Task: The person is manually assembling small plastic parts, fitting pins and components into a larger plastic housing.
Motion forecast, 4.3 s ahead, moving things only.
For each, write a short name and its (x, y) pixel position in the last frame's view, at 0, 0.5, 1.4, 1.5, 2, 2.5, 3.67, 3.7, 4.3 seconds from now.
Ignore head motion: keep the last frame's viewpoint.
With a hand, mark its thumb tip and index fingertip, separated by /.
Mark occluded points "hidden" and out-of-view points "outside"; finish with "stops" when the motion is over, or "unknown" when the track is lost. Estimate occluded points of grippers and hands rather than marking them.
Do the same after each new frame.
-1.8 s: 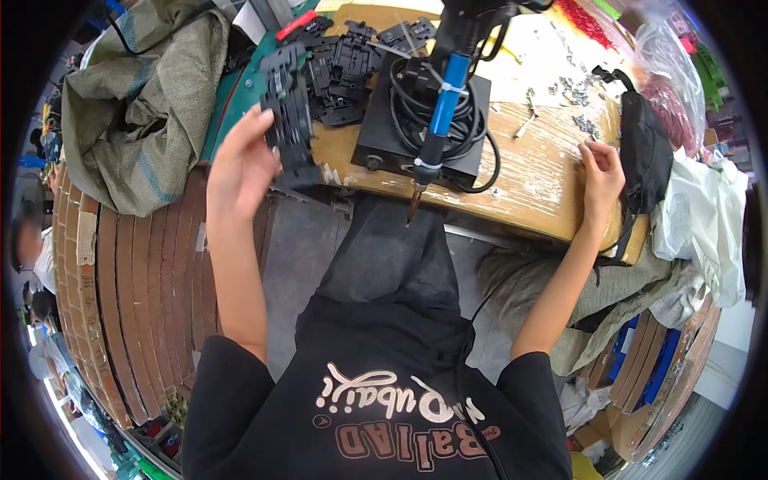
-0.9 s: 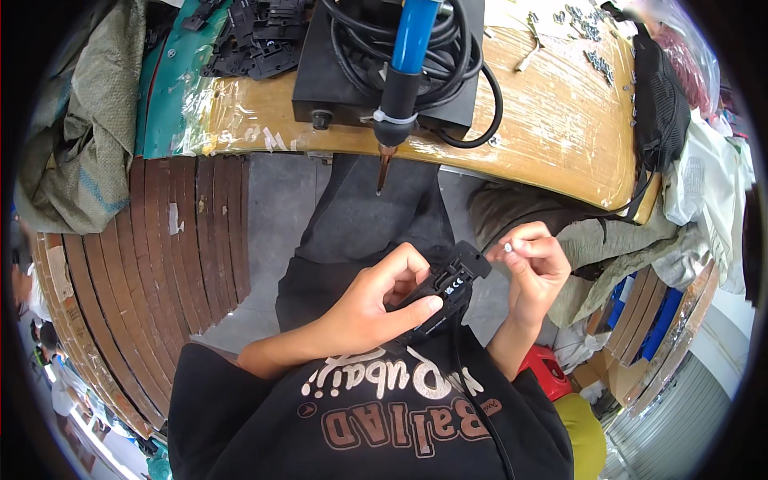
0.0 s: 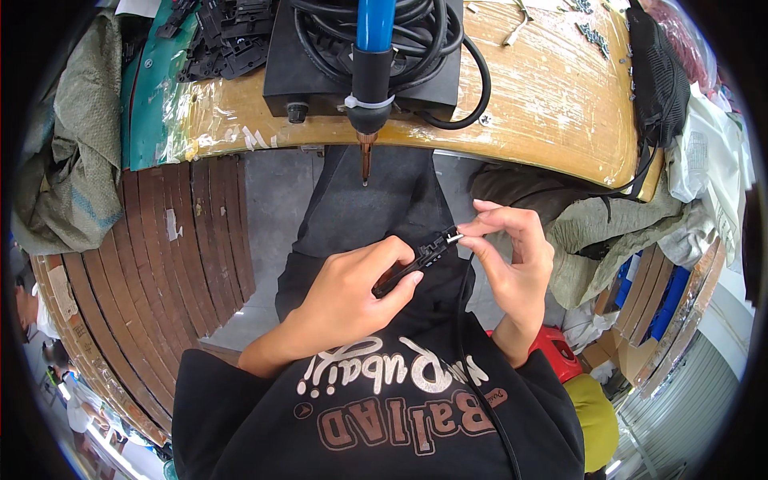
black plastic chassis: (415, 263) (416, 259) (414, 256) (413, 259) (349, 258) (388, 257) (393, 274) (393, 274) (402, 268)
small silver metal pin: (454, 238) (449, 237) (445, 238) (471, 231) (405, 235) (427, 229) (432, 253) stops
left hand: (415, 278)/(403, 266) (411, 277)/(403, 267) (406, 275)/(396, 269) (406, 279)/(398, 268) (349, 261)/(337, 258) (384, 264)/(374, 258) (394, 288)/(384, 273) stops
right hand: (466, 237)/(481, 220) (464, 234)/(477, 213) (458, 241)/(470, 209) (461, 234)/(467, 216) (404, 236)/(393, 224) (431, 230)/(432, 224) (439, 255)/(447, 246) stops

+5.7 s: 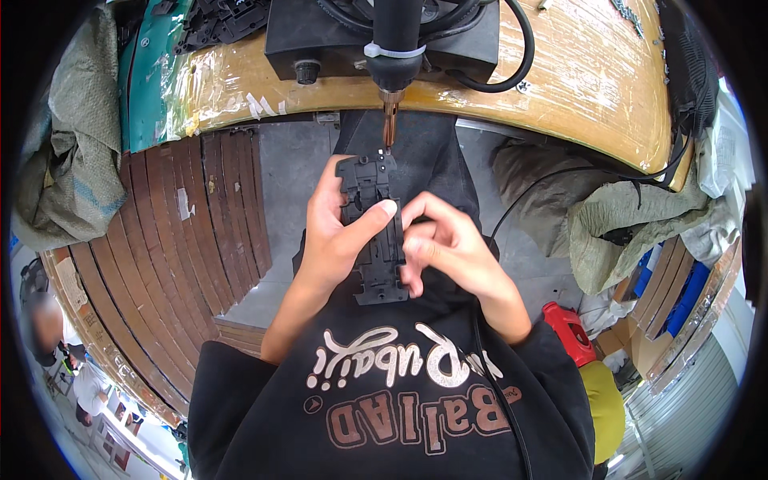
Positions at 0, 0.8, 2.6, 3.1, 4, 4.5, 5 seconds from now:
black plastic chassis: (373, 228) (374, 227) (373, 217) (372, 224) (489, 188) hidden hidden
left hand: (391, 207)/(376, 172) (394, 205)/(376, 167) (393, 194)/(376, 154) (391, 203)/(375, 164) (417, 218)/(414, 183) (389, 200)/(394, 191) (225, 156)/(235, 145)
right hand: (405, 244)/(407, 233) (394, 259)/(408, 234) (390, 252)/(407, 223) unknown

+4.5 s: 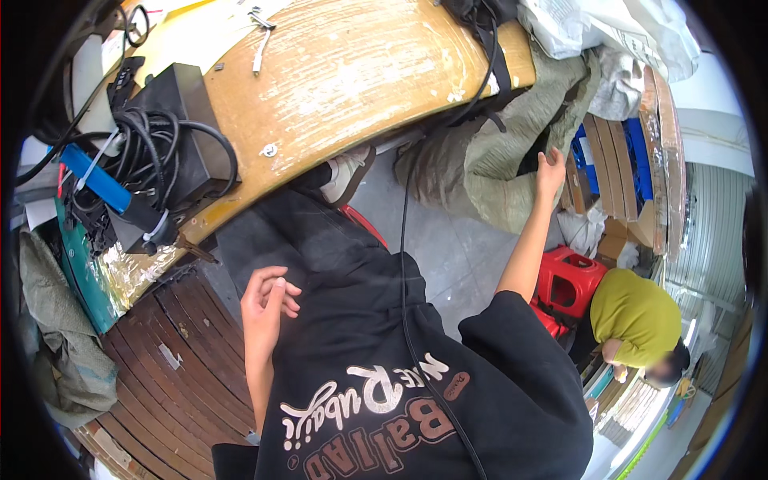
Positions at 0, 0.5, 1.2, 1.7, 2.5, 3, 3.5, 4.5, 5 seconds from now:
black plastic chassis: hidden hidden (82, 181) (62, 247) (210, 314) (226, 326) (236, 334) (246, 331) (245, 340)
small silver metal pin: hidden hidden hidden hidden (383, 63) (270, 253) (267, 262) (288, 274) (291, 279)
left hand: (281, 280)/(283, 270) (155, 310)/(158, 300) (84, 176)/(84, 186) (45, 283)/(47, 267) (222, 331)/(196, 324) (239, 344)/(206, 344) (251, 348)/(213, 356) (259, 348)/(223, 352) (260, 361)/(225, 351)
right hand: (541, 152)/(553, 146) (401, 10)/outside (407, 33)/(410, 30) (413, 57)/(411, 48) (384, 73)/(388, 60) (284, 250)/(271, 235) (282, 257)/(274, 242) (302, 267)/(296, 247) (303, 276)/(288, 264)

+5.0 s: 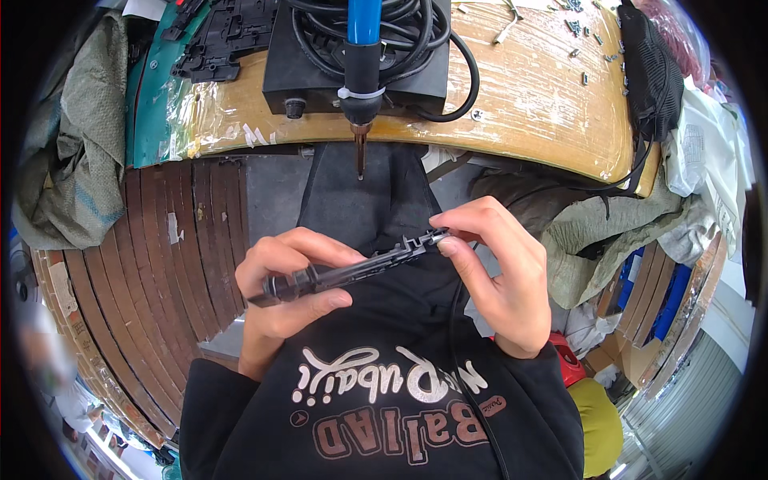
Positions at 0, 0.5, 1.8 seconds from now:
black plastic chassis: (350, 271) (351, 287) (351, 242)
left hand: (354, 303)/(317, 272) (353, 226)/(399, 249) (360, 244)/(379, 191)
right hand: (448, 242)/(452, 224) (414, 256)/(412, 244) (388, 257)/(393, 253)

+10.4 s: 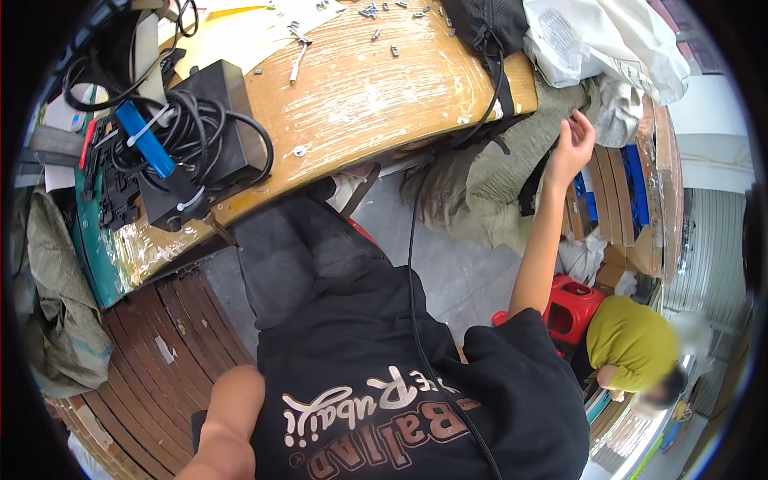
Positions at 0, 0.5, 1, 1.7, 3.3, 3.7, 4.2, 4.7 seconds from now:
black plastic chassis: hidden hidden hidden hidden (299, 303) (294, 294) (301, 288) (297, 332)
right hand: (559, 123)/(570, 116) (407, 49)/(416, 47) (406, 67)/(403, 60) (414, 76)/(416, 69) (314, 273)/(317, 253) (308, 268)/(313, 250) (312, 268)/(317, 249) (316, 290)/(313, 272)

